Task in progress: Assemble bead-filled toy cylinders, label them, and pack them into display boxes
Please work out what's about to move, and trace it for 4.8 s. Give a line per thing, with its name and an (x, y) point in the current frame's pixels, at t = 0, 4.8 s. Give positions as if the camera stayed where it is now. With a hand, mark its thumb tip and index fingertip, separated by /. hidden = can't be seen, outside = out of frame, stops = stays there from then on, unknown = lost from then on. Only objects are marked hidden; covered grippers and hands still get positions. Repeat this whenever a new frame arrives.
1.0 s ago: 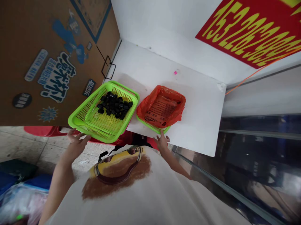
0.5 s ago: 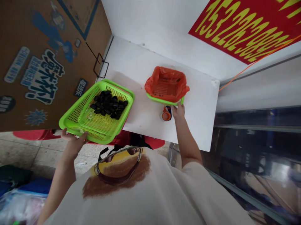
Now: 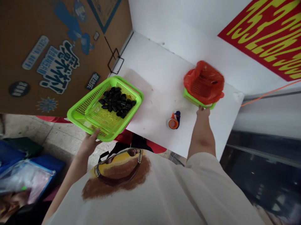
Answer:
left hand: (102, 130)/(97, 127) outside

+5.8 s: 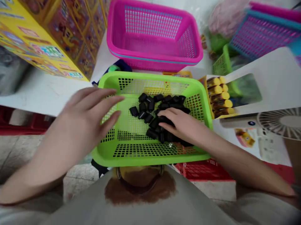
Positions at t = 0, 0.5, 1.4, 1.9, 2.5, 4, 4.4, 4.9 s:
black cylinder tube: hidden (205, 124) (173, 147) (198, 141) (221, 136) stops
black cylinder tube: hidden hidden hidden hidden hidden (251, 154) (232, 146) (232, 146)
left hand: (124, 114)/(127, 103) (159, 136)/(157, 128) (172, 149)/(160, 138) (170, 136)/(171, 123) (150, 142)/(148, 135) (165, 120)/(169, 107) (165, 121)/(170, 112) (159, 148)/(162, 135)
right hand: (160, 124)/(157, 117) (205, 131)/(212, 130) (170, 155)/(185, 148) unknown

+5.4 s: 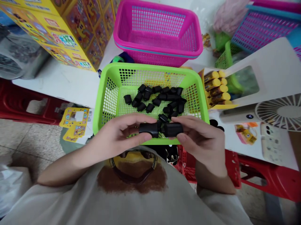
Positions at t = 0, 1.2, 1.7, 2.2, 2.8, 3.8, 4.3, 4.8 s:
black cylinder tube: (173, 129) (243, 149) (227, 131) stops
black cylinder tube: hidden hidden hidden hidden (165, 153) (179, 161) (186, 172) (233, 150)
short black insert: hidden hidden hidden (177, 130) (154, 142) (169, 152) (172, 162) hidden
left hand: (152, 137)/(157, 123) (136, 104)/(137, 90) (167, 102)/(173, 95) (167, 129)/(184, 122) (160, 162)/(163, 137) (171, 166)/(177, 144) (172, 174)/(183, 159) (185, 161)/(203, 154)
right hand: (175, 135)/(176, 120) (228, 148)/(242, 138) (222, 138)/(273, 131) (172, 147)/(185, 128) (160, 159)/(169, 149) (173, 170)/(180, 154) (175, 174)/(187, 162) (211, 152)/(243, 151)

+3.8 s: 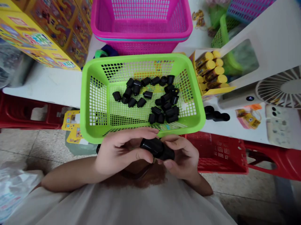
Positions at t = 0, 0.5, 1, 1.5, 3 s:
black cylinder tube: (166, 153) (175, 164) (228, 136) (209, 120) (209, 120)
short black insert: (151, 146) (157, 156) hidden hidden hidden
left hand: (155, 160)/(157, 136) (158, 168)/(167, 152) (169, 153)/(188, 144) (167, 115)/(169, 112) (143, 150)/(141, 134)
right hand: (162, 163)/(167, 146) (165, 167)/(175, 154) (206, 141)/(237, 137) (205, 124)/(215, 119) (164, 150)/(165, 129)

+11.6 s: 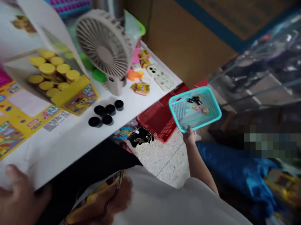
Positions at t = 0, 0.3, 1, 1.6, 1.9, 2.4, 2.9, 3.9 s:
teal basket: (195, 109) (176, 130) (143, 154) (134, 155) (132, 156) (131, 159) (120, 171) (120, 175)
black cylinder with yellow bead: hidden (176, 139) (146, 177) (141, 167) (132, 182) (121, 188) (142, 154) hidden
right hand: (189, 123)/(187, 124) (193, 151)/(197, 152) unknown

